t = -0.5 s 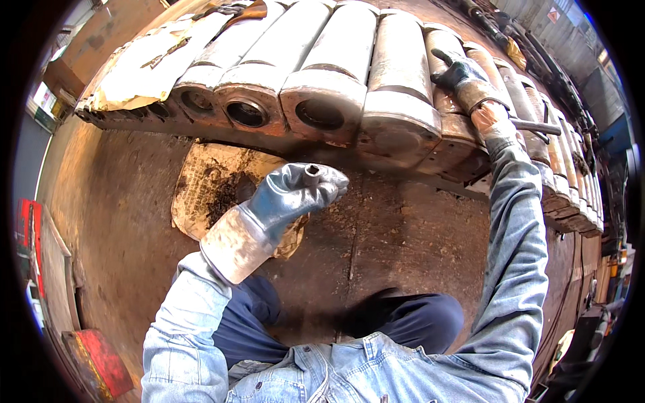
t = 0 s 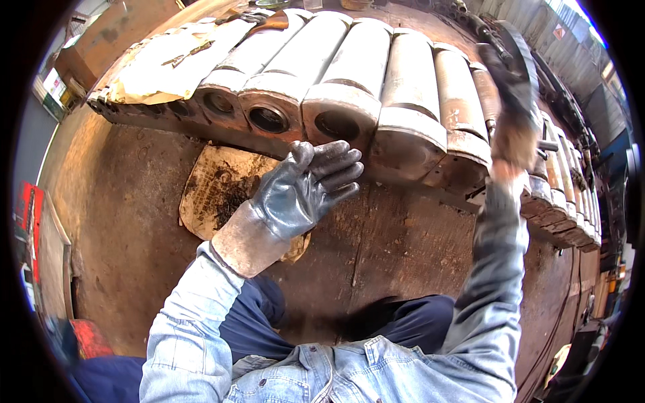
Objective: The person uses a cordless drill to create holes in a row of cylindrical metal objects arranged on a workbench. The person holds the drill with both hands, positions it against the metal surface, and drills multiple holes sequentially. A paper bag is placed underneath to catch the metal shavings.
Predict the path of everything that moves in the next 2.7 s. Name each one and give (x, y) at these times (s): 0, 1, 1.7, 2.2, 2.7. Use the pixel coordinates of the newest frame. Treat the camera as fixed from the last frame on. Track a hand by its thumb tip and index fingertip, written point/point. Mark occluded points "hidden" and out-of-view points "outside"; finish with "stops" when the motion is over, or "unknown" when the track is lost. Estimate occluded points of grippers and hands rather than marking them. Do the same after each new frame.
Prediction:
small metal sleeve: (296, 147) (310, 167) (337, 231) (342, 234) (354, 242)
left hand: (299, 141)/(341, 147) (327, 180)/(346, 173) (340, 252)/(353, 247) (338, 267)/(354, 260) (365, 261)/(367, 266)
right hand: (481, 49)/(496, 30) (323, 209)/(311, 189) (335, 242)/(335, 231) (331, 261)/(330, 237) (344, 271)/(336, 253)

